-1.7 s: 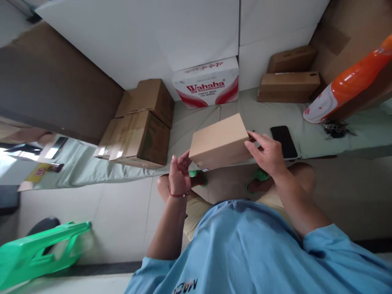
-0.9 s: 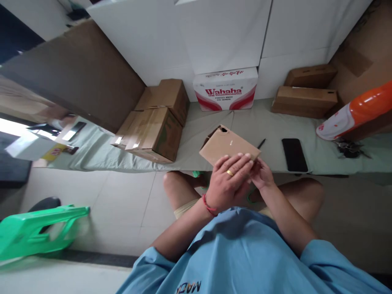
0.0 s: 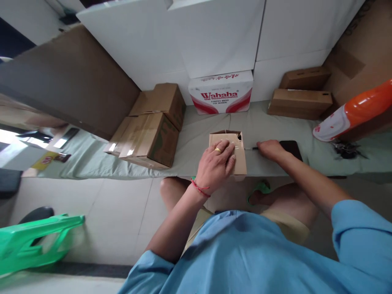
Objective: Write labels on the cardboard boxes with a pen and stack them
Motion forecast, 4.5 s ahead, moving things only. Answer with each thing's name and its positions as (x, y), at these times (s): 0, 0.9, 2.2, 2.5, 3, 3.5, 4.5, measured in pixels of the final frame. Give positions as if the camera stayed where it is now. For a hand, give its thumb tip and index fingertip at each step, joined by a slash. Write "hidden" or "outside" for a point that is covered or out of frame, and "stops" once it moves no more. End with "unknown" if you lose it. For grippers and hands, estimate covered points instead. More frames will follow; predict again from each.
small brown cardboard box: (228, 152) (228, 161) stops
pen with black grip: (253, 149) (265, 130) (262, 134) (262, 135) (267, 135) (262, 130) (260, 129)
left hand: (234, 155)/(236, 145) (239, 172)/(244, 160) stops
right hand: (261, 150)/(259, 149) (245, 133)/(245, 138) (240, 140)/(242, 147) (241, 141)/(243, 148) (246, 141)/(247, 148) (241, 135)/(243, 142) (239, 135)/(242, 142)

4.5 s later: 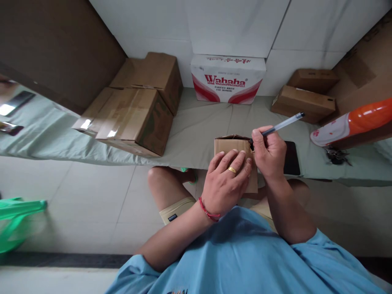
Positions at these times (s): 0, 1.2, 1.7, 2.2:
small brown cardboard box: (235, 161) (235, 157) (226, 149) (203, 159)
pen with black grip: (277, 127) (290, 132) (266, 171) (228, 183)
left hand: (247, 173)/(254, 162) (246, 165)/(251, 155) (228, 153)/(220, 153) (182, 158)/(176, 146)
right hand: (255, 130)/(254, 138) (272, 132)/(263, 141) (257, 162)/(250, 159) (230, 182)/(219, 183)

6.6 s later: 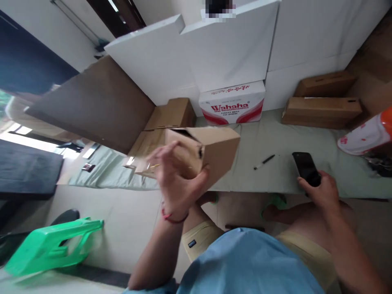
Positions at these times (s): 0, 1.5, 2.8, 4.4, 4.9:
small brown cardboard box: (205, 153) (216, 159) (203, 167) (226, 165) (222, 164)
black smartphone: (307, 170) (249, 164) (310, 167) (315, 171) (315, 171)
left hand: (203, 167)/(176, 143) (229, 176)/(209, 154) (198, 184)/(189, 156) (219, 176)/(214, 166) (223, 184)/(210, 161)
right hand: (298, 177)/(310, 171) (237, 182)/(263, 156) (303, 175)/(322, 169) (242, 184)/(238, 175) (238, 199)/(235, 197)

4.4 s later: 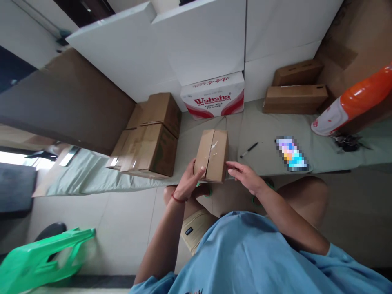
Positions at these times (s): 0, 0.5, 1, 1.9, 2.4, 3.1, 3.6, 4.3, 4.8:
small brown cardboard box: (212, 155) (208, 155) (96, 97) (122, 103) stops
long narrow cardboard box: (295, 99) (295, 99) (295, 99) (295, 99) (289, 98) (248, 111) (217, 136) (225, 140) (222, 143)
pen with black grip: (249, 149) (249, 149) (249, 149) (249, 149) (249, 149) (249, 149) (249, 149) (257, 131) (265, 113)
left hand: (204, 166)/(200, 158) (209, 173)/(196, 153) (110, 118)/(60, 95) (122, 102)/(117, 110) (207, 160)/(205, 156) (205, 162)/(202, 157) (205, 160)/(191, 148) (207, 153)/(200, 136) (204, 152)/(200, 136)
right hand: (227, 171)/(224, 164) (225, 185)/(222, 184) (245, 180)/(245, 183) (249, 184)/(248, 186) (295, 96)/(310, 96) (257, 122)/(256, 97) (229, 135)/(222, 127) (253, 153)/(248, 154) (271, 111)/(275, 120)

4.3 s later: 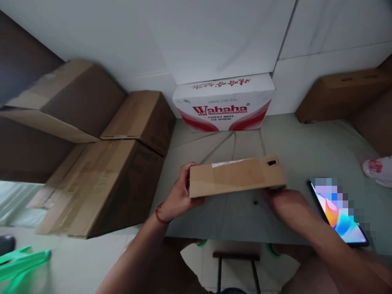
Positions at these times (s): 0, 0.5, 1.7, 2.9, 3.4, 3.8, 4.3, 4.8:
long narrow cardboard box: (236, 176) (230, 177) (189, 167) (250, 191) (227, 178) (240, 160) (241, 164) (243, 153)
pen with black grip: (297, 180) (331, 158) (286, 170) (281, 185) stops
left hand: (206, 197)/(197, 166) (201, 193)/(198, 164) (183, 181)/(171, 159) (213, 158)/(223, 157) (178, 160)/(187, 167) (182, 168)/(186, 169) (196, 169)/(195, 170) (189, 171)/(189, 171)
right hand: (274, 198)/(264, 193) (350, 161)/(351, 176) (276, 165)/(271, 170) (293, 220)/(270, 184) (266, 191)/(256, 180) (277, 163)/(269, 167) (286, 178)/(277, 157) (300, 165)/(287, 167)

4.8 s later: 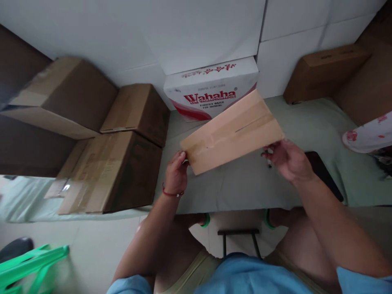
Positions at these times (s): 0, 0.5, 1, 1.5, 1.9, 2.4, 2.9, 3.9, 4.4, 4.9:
long narrow cardboard box: (232, 133) (228, 127) (223, 132) (224, 141) (231, 145) (231, 155) (235, 148) (231, 162) (237, 156) (229, 161)
left hand: (185, 153)/(186, 155) (190, 151)/(199, 155) (181, 148)/(194, 154) (190, 156)/(183, 146) (199, 164)/(180, 138) (174, 151)/(185, 146) (201, 161)/(194, 149) (173, 153)/(182, 155) (200, 186)/(193, 168) (163, 154)/(179, 149)
right hand: (279, 136)/(270, 141) (263, 138)/(268, 138) (248, 117)/(252, 122) (267, 145)/(262, 138) (273, 147)/(266, 136) (268, 159)/(270, 138) (275, 148)/(270, 145) (274, 153)/(265, 150) (275, 149)/(272, 154) (271, 156)/(255, 159)

